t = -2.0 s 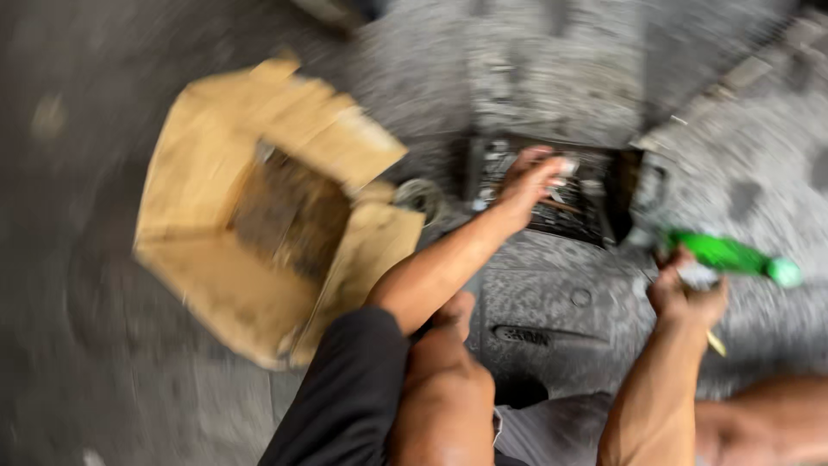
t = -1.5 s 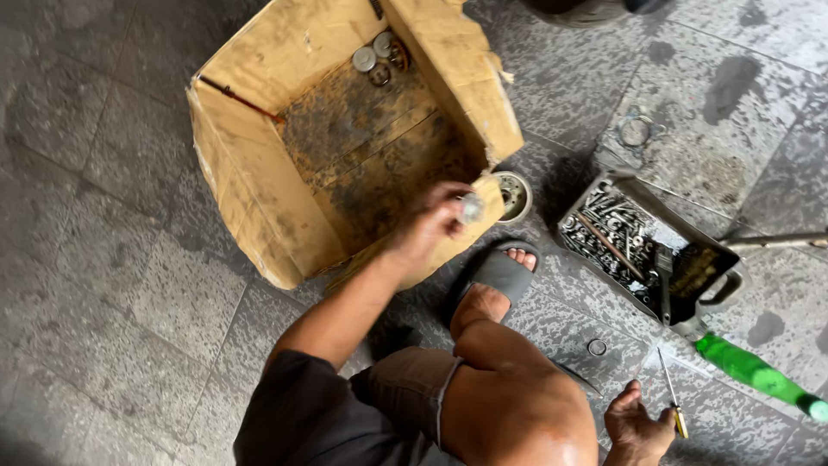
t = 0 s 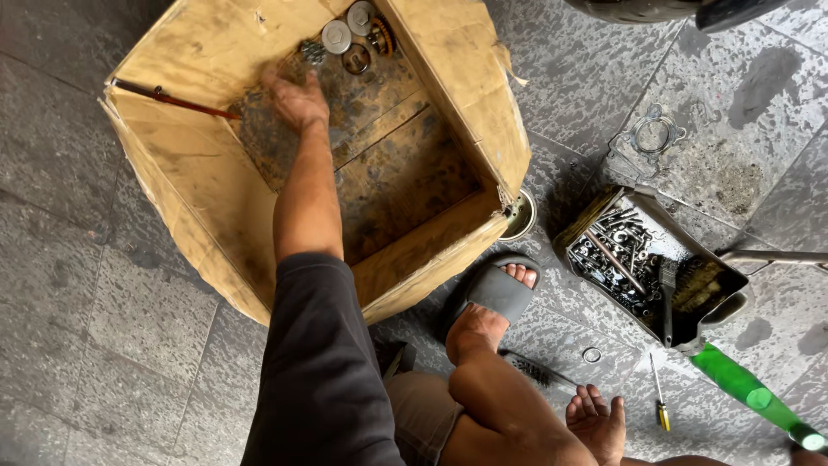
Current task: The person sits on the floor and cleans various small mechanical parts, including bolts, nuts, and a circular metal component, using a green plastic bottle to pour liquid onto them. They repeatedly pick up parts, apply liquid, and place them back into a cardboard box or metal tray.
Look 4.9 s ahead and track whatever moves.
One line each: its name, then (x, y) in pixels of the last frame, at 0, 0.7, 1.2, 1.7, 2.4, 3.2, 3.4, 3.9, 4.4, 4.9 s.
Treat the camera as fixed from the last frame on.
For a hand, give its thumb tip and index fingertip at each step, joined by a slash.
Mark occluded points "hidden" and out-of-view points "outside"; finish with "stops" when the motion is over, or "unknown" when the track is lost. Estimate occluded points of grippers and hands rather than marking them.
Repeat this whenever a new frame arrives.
small metal gear: (312, 53) (305, 55) (249, 125) (268, 124) (414, 103) (402, 114) hidden hidden hidden hidden
long metal bolt: (615, 263) (615, 263) (615, 263) (615, 263) (615, 263) (615, 263) (615, 263) (615, 263) (615, 263) (604, 238)
black-handled paintbrush: (668, 300) (668, 300) (668, 300) (668, 300) (668, 300) (668, 300) (668, 300) (668, 300) (666, 287) (651, 296)
left hand: (308, 54)/(260, 32) (326, 50)/(288, 41) (252, 110)/(225, 127) (268, 94)/(230, 95) (427, 106)/(408, 74) (394, 64)/(407, 78) (391, 89)/(379, 64) (587, 253)/(591, 241) (609, 272)/(618, 271) (593, 223)/(594, 214)
right hand: (624, 389)/(588, 377) (647, 401)/(608, 389) (642, 397)/(606, 386) (636, 399)/(602, 388) (636, 391)/(604, 381) (613, 396)/(588, 383) (611, 390)/(589, 377) (640, 324)/(646, 335) (637, 309)/(650, 317) (631, 283)/(644, 282)

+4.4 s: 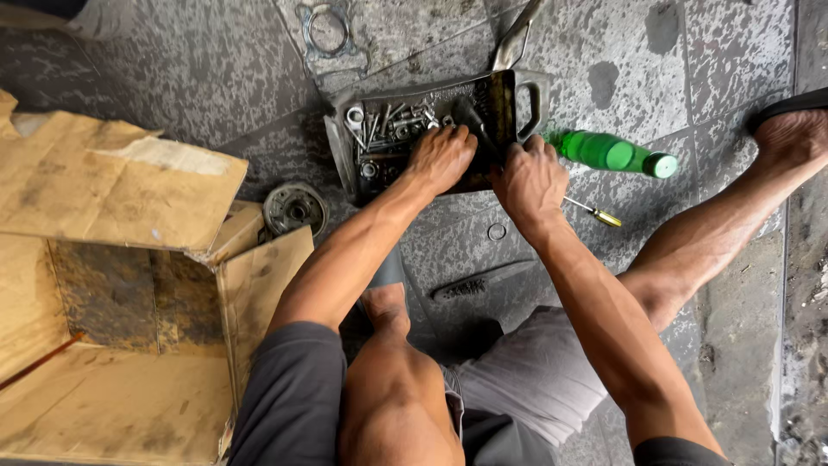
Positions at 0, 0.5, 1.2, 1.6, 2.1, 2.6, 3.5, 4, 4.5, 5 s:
long metal bolt: (386, 155) (398, 145) (410, 144) (413, 152) (429, 142) (424, 132) (407, 125) (404, 141) (411, 119) (438, 110)
black-handled paintbrush: (481, 132) (477, 151) (459, 150) (470, 149) (428, 173) (460, 151) (469, 136) (488, 146) (515, 147) (509, 155)
left hand: (461, 146)/(468, 137) (376, 143)/(370, 135) (363, 147)/(381, 144) (382, 161)/(384, 152) (377, 170)/(376, 134) (388, 156)/(385, 177) (388, 143)/(374, 136) (414, 146)/(411, 126) (423, 122)/(417, 106) (452, 109)/(445, 98)
right hand: (495, 162)/(514, 155) (467, 148)/(478, 135) (443, 152)/(442, 142) (461, 149)/(460, 133) (432, 175)/(427, 162) (449, 151)/(449, 140) (452, 138)/(454, 127) (472, 142)/(472, 131) (502, 141)/(506, 136) (548, 191)/(549, 184)

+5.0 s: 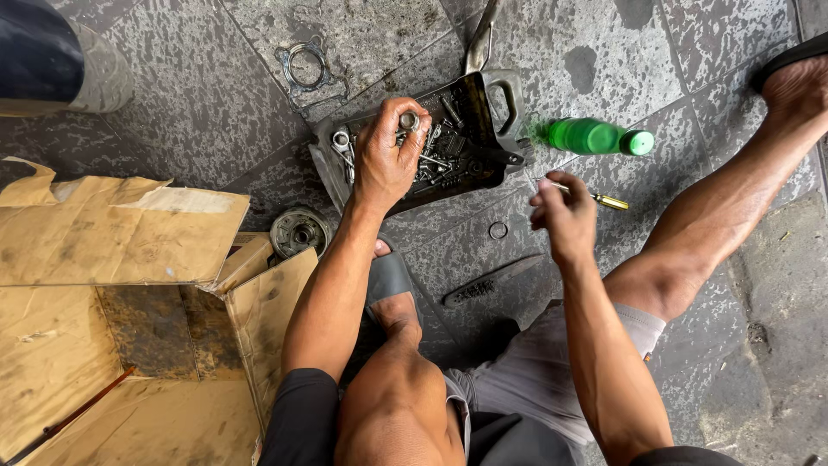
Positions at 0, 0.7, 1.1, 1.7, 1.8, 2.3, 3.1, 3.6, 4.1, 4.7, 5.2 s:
long metal bolt: (409, 123) (305, 140) (304, 157) (397, 185) (397, 182) (401, 180) (350, 159) stops
black-handled paintbrush: (489, 154) (385, 193) (385, 155) (478, 132) (478, 133) (473, 143) (469, 144) (469, 149) (460, 170) (470, 167) (468, 171)
left hand: (427, 119)/(417, 110) (284, 140)/(273, 137) (295, 151)/(287, 147) (365, 159)/(358, 162) (369, 144)/(354, 136) (363, 137)/(357, 131) (424, 167)/(416, 146) (422, 165)/(418, 149) (394, 150)/(415, 169) (406, 143)/(424, 149) (414, 148)/(423, 139)
right hand: (543, 184)/(547, 176) (382, 200)/(369, 182) (400, 164)/(395, 146) (482, 137)/(484, 118) (479, 136)/(483, 120) (473, 148)/(476, 136) (460, 147)/(458, 137) (474, 153)/(465, 140) (461, 169)/(456, 158) (461, 166)/(464, 156) (458, 173)/(462, 162)

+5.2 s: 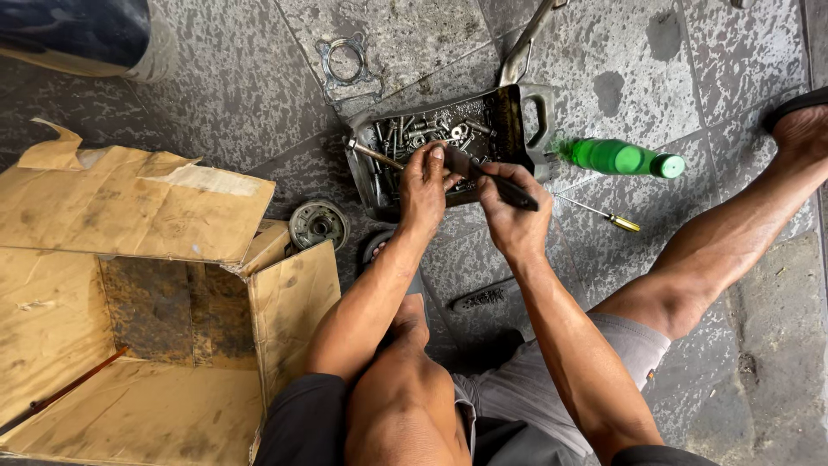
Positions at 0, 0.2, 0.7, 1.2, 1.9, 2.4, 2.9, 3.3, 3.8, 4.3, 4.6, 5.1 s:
green plastic bottle: (621, 157) (621, 157) (621, 157) (621, 157) (621, 157) (619, 152) (641, 212) (628, 213) (636, 221) (630, 226) (632, 233) (636, 233)
black-handled paintbrush: (492, 180) (471, 188) (495, 190) (482, 189) (493, 178) (502, 169) stops
short metal bushing: (441, 160) (441, 161) (437, 163) (441, 168) (421, 159) (407, 154) (472, 159) (474, 165) (473, 159) (460, 160) (468, 158) (463, 152)
left hand: (438, 152)/(446, 145) (427, 148)/(443, 144) (424, 148)/(443, 156) (425, 149)/(434, 157) (407, 144)/(414, 148) (407, 131)/(412, 155) (456, 123)/(483, 154) (475, 144)/(485, 153) (469, 132)/(478, 151) (459, 134)/(472, 158) (462, 138)/(474, 151) (456, 135)/(474, 142)
right hand: (483, 180)/(488, 170) (467, 192)/(469, 175) (483, 191)/(486, 179) (476, 195)/(476, 180) (622, 182)/(591, 179) (634, 108)/(570, 110) (637, 228)/(666, 194) (604, 234)/(658, 203) (601, 239)/(657, 206) (585, 252)/(648, 215) (578, 258)/(642, 225) (573, 256)/(642, 226)

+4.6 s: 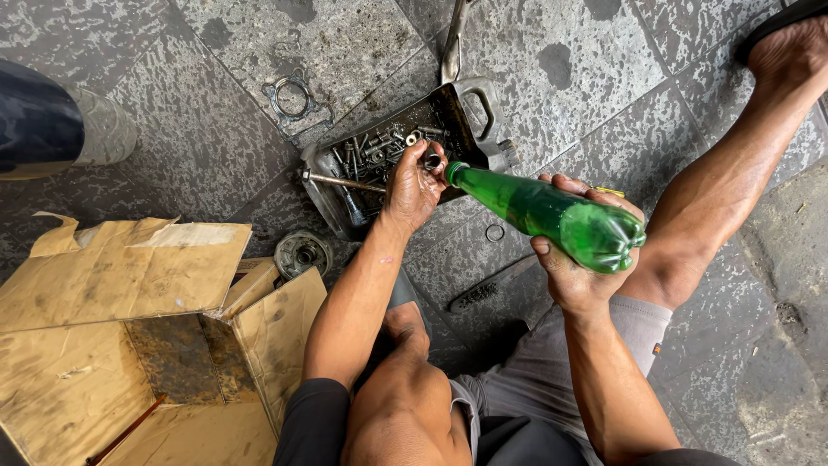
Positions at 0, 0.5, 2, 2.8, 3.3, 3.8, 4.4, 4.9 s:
green plastic bottle: (551, 215) (551, 215) (562, 195) (570, 128) stops
short metal bushing: (432, 160) (426, 156) (414, 156) (438, 155) (354, 201) (188, 285) hidden hidden
left hand: (422, 142)/(436, 153) (416, 141)/(434, 144) (398, 128)/(423, 150) (458, 156)/(435, 141) (368, 210)/(355, 197) (157, 281)/(156, 282) (172, 297)/(162, 301) (410, 204)/(408, 162)
right hand: (532, 244)/(588, 199) (527, 242)/(586, 200) (558, 212)/(598, 177) (577, 100)/(550, 111) (617, 139)/(572, 154) (604, 166)/(567, 182) (535, 175)/(551, 172) (469, 154)/(476, 141)

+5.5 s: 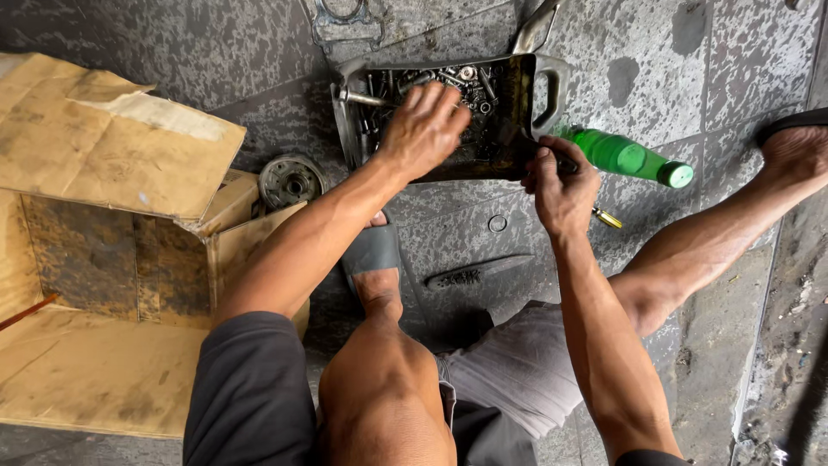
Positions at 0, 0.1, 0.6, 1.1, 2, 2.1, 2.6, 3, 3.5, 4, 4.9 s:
black-handled paintbrush: (546, 151) (544, 161) (516, 148) (504, 151) (515, 149) (518, 150) (518, 146) (514, 136) (525, 144) (528, 154) (489, 136)
metal cylinder gasket: (340, 8) (340, 8) (340, 8) (340, 8) (340, 8) (340, 8) (340, 8) (340, 8) (340, 8) outside outside
left hand: (446, 129)/(457, 110) (458, 140)/(469, 126) (459, 95)/(453, 123) (454, 96)/(462, 111) (472, 105)/(464, 93) (472, 111)/(466, 105) (471, 116)/(469, 126) (432, 112)/(425, 107) (424, 88)/(405, 91) (360, 7)/outside (311, 8)/(315, 21)
right hand: (538, 149)/(535, 141) (528, 153)/(531, 143) (523, 155)/(516, 144) (514, 153)/(512, 141) (541, 152)/(533, 144) (544, 152)/(536, 143) (538, 142)/(532, 135) (513, 136)/(516, 119) (518, 144)/(521, 129) (510, 152)/(517, 141) (482, 134)/(490, 129)

